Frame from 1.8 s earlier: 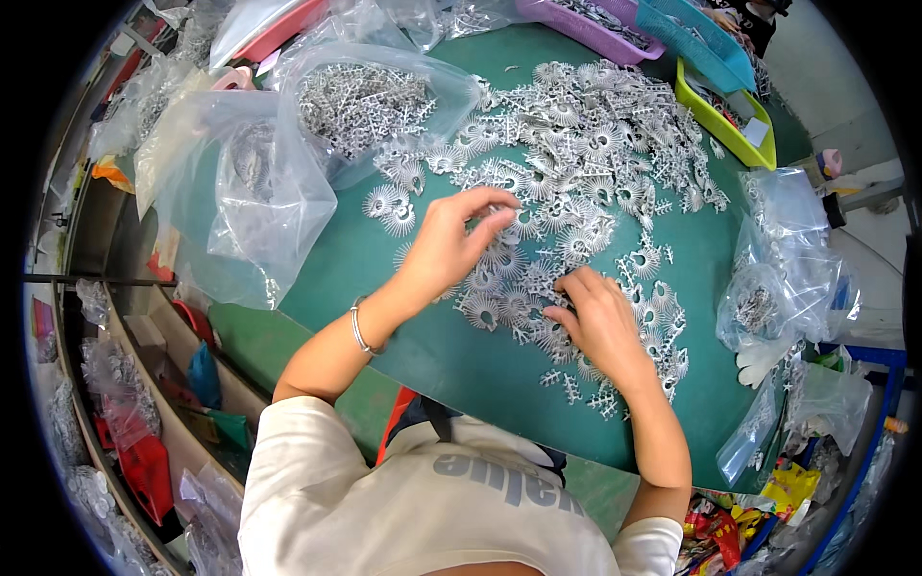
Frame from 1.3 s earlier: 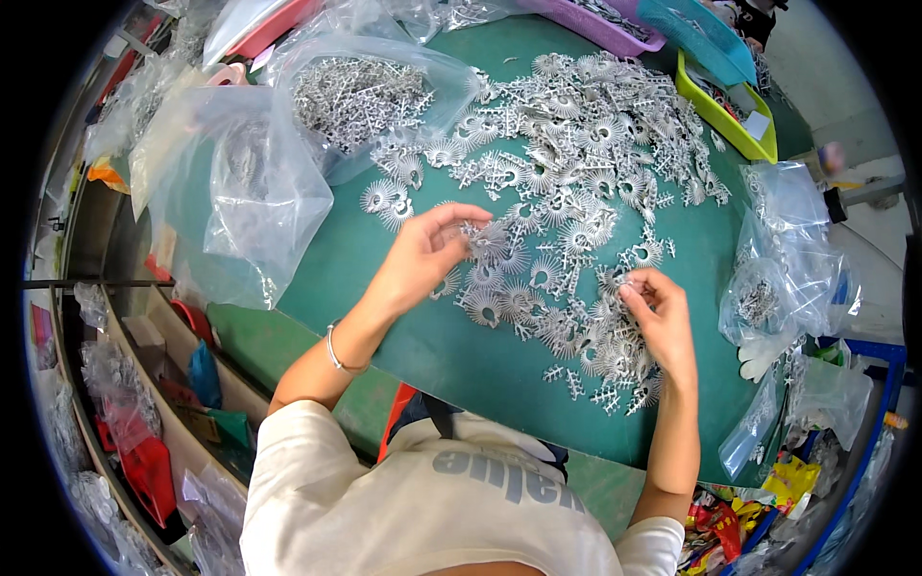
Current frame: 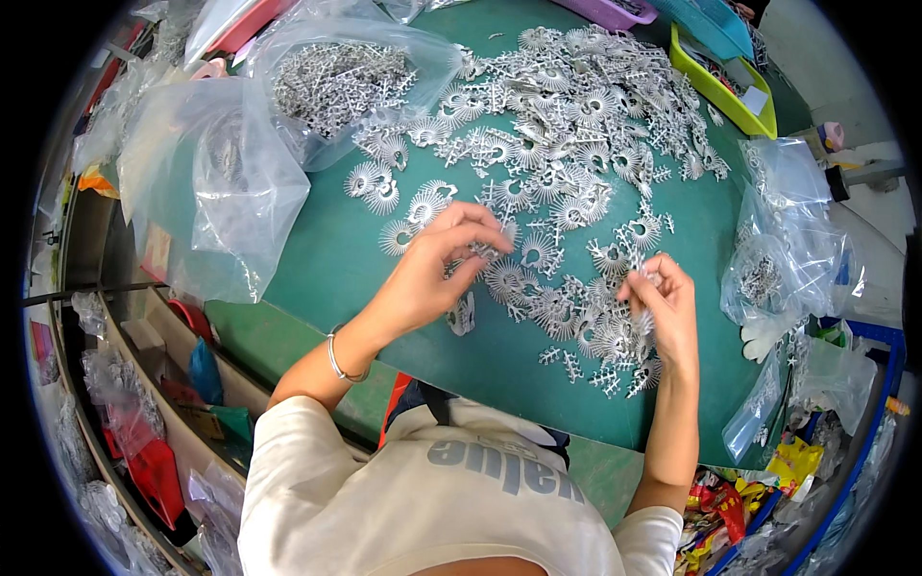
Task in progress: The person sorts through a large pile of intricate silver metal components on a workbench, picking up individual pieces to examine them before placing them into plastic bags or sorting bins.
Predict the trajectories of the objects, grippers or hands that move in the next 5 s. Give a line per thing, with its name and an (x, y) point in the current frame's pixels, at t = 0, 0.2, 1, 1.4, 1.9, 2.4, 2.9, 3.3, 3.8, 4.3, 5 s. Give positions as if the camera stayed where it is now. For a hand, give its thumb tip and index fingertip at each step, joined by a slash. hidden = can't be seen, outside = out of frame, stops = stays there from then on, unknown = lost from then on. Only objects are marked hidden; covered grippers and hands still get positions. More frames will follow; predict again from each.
bunch of silver branch-shaped pieces: (470, 256) (477, 252) hidden hidden (560, 379) (561, 320) (559, 264) (536, 252) (544, 230) (547, 238) (479, 194)
small bunch of silver branch-shaped pieces: (647, 281) (659, 284) (660, 327) (659, 351) (647, 328) (634, 306) (646, 297) (652, 317) (675, 311) (638, 246) (627, 248)
left hand: (490, 268)/(505, 243) (487, 255)/(506, 237) (535, 328)/(552, 298) (538, 326)/(554, 297) (565, 320)/(591, 346) (580, 286)/(586, 267) (574, 276)/(574, 263) (546, 215)/(571, 228) (577, 239)/(575, 240) (560, 192)/(593, 219) (494, 213)/(489, 180)
right hand: (634, 273)/(638, 278) (644, 275)/(646, 280) (614, 358)/(618, 345) (672, 347)/(663, 331) (558, 391)/(569, 352) (625, 310)/(630, 299) (670, 302)/(662, 294) (677, 303)/(662, 295) (694, 301)/(682, 303) (629, 242)/(640, 240) (599, 239)/(593, 237)

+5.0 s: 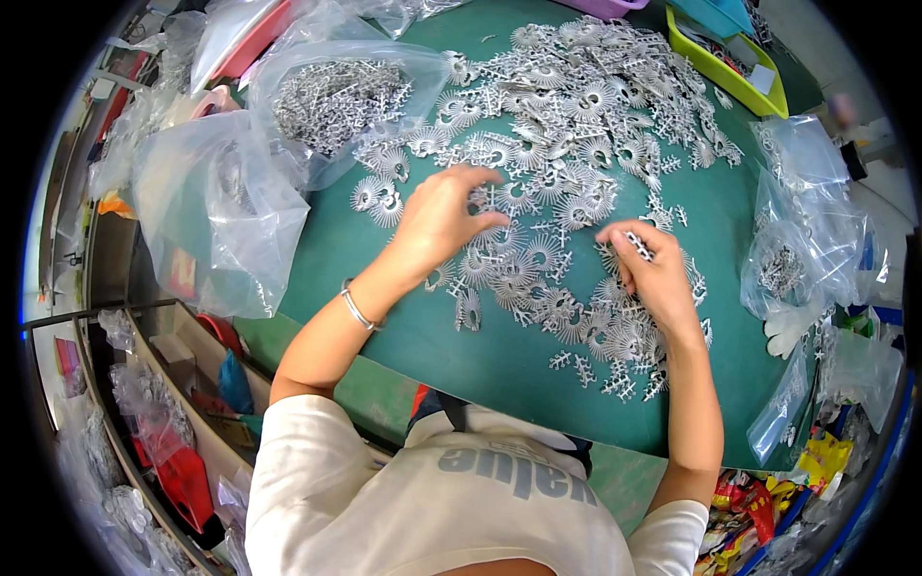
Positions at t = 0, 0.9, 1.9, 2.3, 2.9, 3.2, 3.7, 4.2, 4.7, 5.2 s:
bunch of silver branch-shaped pieces: (481, 202) (459, 206) (499, 267) (495, 265) (500, 260) (498, 263) (498, 280) (427, 252) (431, 270) (453, 274)
small bunch of silver branch-shaped pieces: (635, 246) (589, 216) (571, 281) (554, 311) (568, 311) (586, 305) (562, 335) (633, 286) (613, 279) (589, 271)
left hand: (497, 220)/(491, 186) (491, 200)/(497, 201) (517, 262)/(513, 242) (524, 261)/(519, 238) (518, 260)/(527, 238) (522, 273)/(537, 252) (516, 266)/(531, 242) (432, 201)/(454, 219) (451, 235)/(460, 241) (483, 281)/(486, 260)
right hand: (605, 238)/(599, 237) (582, 191)/(576, 186) (556, 243)/(543, 274) (553, 256)/(543, 296) (564, 261)/(555, 298) (578, 258)/(577, 292) (553, 283)/(546, 329) (622, 287)/(630, 281) (564, 268)/(573, 245) (574, 248)/(562, 258)

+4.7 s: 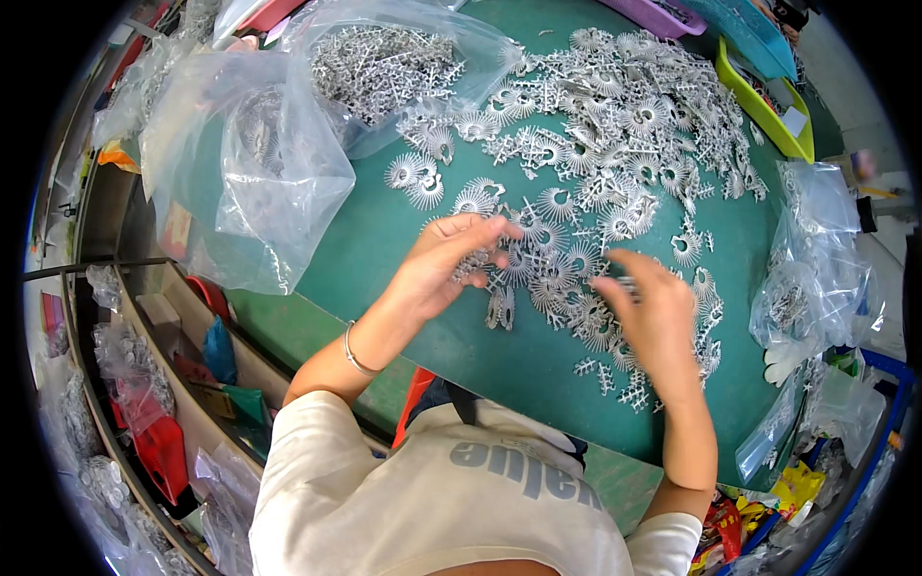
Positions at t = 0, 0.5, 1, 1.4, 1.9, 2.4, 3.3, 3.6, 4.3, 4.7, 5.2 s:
bunch of silver branch-shaped pieces: (473, 261) (496, 268) (524, 290) (519, 291) (476, 275) (493, 258) (560, 194) (564, 226) (571, 320) (599, 349) (604, 333)
small bunch of silver branch-shaped pieces: (645, 294) (628, 284) (628, 299) (620, 302) (648, 299) (645, 276) (620, 261) (673, 272) (652, 325) hidden hidden
left hand: (499, 228)/(507, 235) (527, 280)/(533, 259) (560, 314)/(561, 301) (558, 323)/(558, 312) (499, 266)/(497, 258) (524, 268)/(531, 250) (576, 209)/(567, 188) (583, 211)/(576, 197) (612, 304)/(613, 310) (633, 292)/(642, 330) (616, 272)/(640, 278)
right hand: (605, 277)/(617, 256) (617, 260)/(602, 267) (617, 278)/(601, 275) (605, 276)/(587, 285) (621, 287)/(631, 277) (616, 276)/(628, 274) (611, 257)/(625, 259) (672, 260)/(662, 275) (662, 300)/(642, 310) (638, 334)/(639, 329) (584, 346)/(619, 311)

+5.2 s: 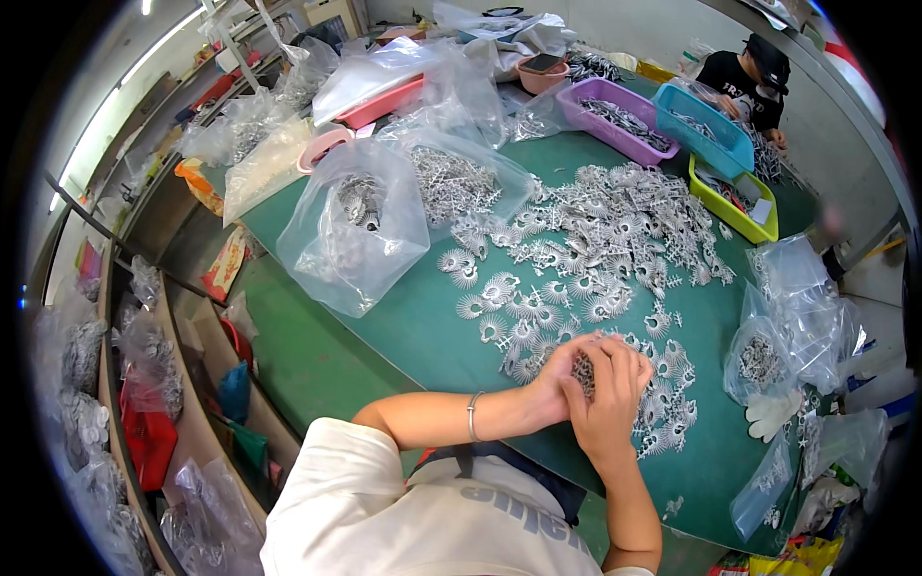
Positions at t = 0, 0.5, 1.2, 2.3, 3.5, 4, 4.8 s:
bunch of silver branch-shaped pieces: (583, 373) (461, 188) hidden hidden hidden hidden hidden
bunch of silver fan-shaped pieces: hidden hidden hidden (675, 435) (664, 453) (647, 458) (703, 456)
left hand: (594, 333)/(613, 338) (444, 168)/(453, 164) (557, 389)/(575, 363) (631, 442)/(659, 415) (651, 455)/(663, 445) (644, 437)/(647, 437) (593, 375)/(616, 362)
right hand: (566, 374)/(590, 346) (605, 380)/(614, 358) (606, 396)/(612, 378) (683, 443)/(690, 429) (678, 448)/(678, 435) (651, 462)/(644, 473) (695, 461)/(698, 452)

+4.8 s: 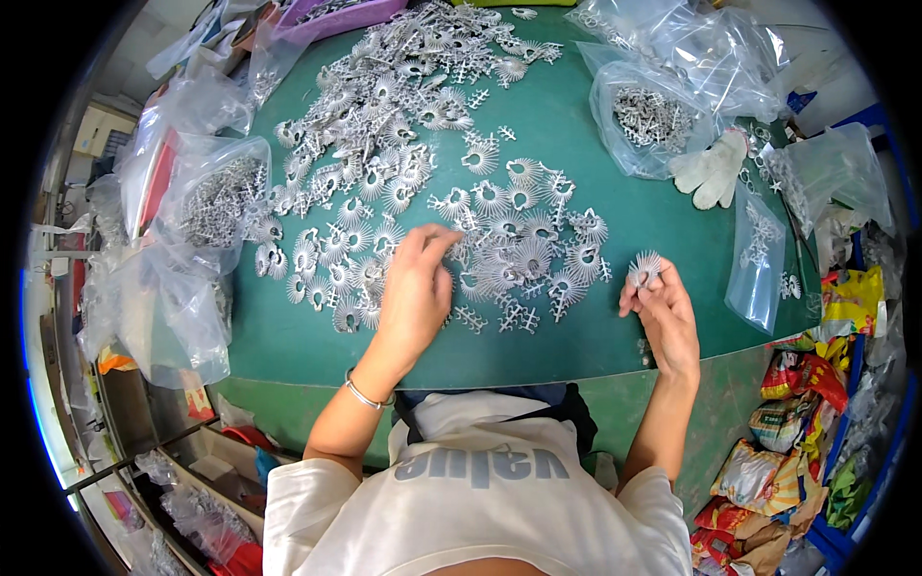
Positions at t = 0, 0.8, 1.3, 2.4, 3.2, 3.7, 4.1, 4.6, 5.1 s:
stack of silver fan-shaped pieces: hidden (508, 260) (524, 269) (511, 315) (467, 256) (440, 219) (461, 173) (460, 173) (440, 175)
bunch of silver fan-shaped pieces: (645, 271) (620, 224) (574, 227) (610, 215) (615, 262) (590, 259) (594, 245) (598, 228) (587, 192)
left hand: (441, 264)/(454, 235) (518, 259)/(520, 230) (536, 276)/(532, 234) (521, 293)/(540, 289) (513, 237)/(509, 212) (442, 184)/(454, 188) (469, 181)/(480, 157) (488, 186)/(486, 168) (461, 165)/(468, 156)
right hand: (639, 282)/(637, 269) (627, 228)/(625, 243) (580, 227)/(572, 234) (622, 226)/(626, 220) (614, 255)/(622, 243) (562, 269)/(575, 232) (555, 262)/(552, 233) (576, 245)/(587, 232) (571, 195)/(586, 183)

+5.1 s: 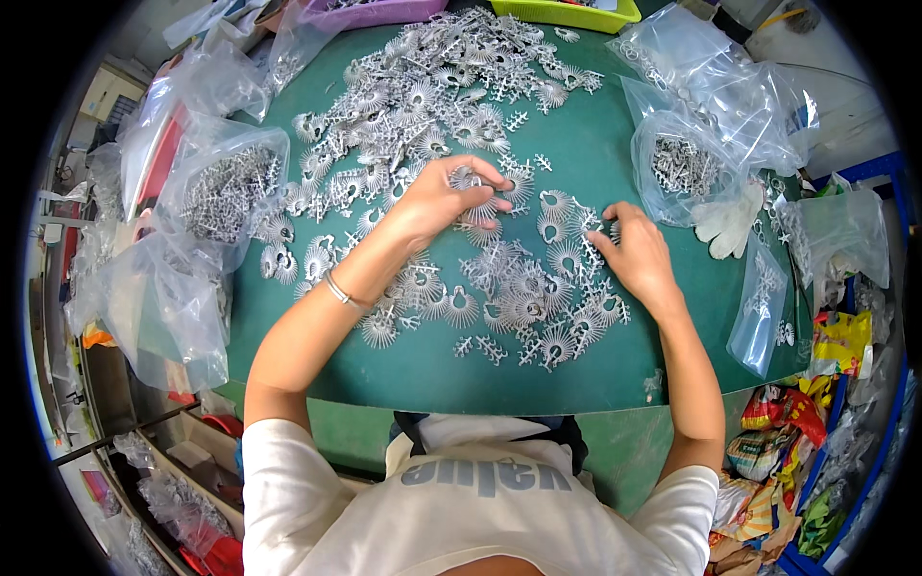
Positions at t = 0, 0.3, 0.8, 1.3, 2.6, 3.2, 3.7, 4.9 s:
stack of silver fan-shaped pieces: (473, 199) (476, 198) (481, 197) (477, 216) (139, 314) hidden hidden hidden
bunch of silver fan-shaped pieces: (611, 230) (613, 235) (638, 241) (583, 203) hidden hidden hidden hidden
small bunch of silver fan-shaped pieces: hidden hidden hidden hidden hidden (507, 217) (570, 226) (602, 284)
left hand: (496, 192)/(503, 183) (521, 193)/(519, 161) (505, 168)/(513, 179) (496, 187)/(510, 171) (118, 301)/(123, 289) (400, 263)/(393, 236) (424, 272)/(425, 247) (473, 325)/(477, 294)
right hand: (596, 232)/(611, 221) (619, 235)/(617, 223) (612, 244)/(620, 223) (566, 220)/(573, 187) (541, 340)/(529, 314) (496, 226)/(517, 218) (568, 235)/(563, 204) (581, 279)/(582, 269)

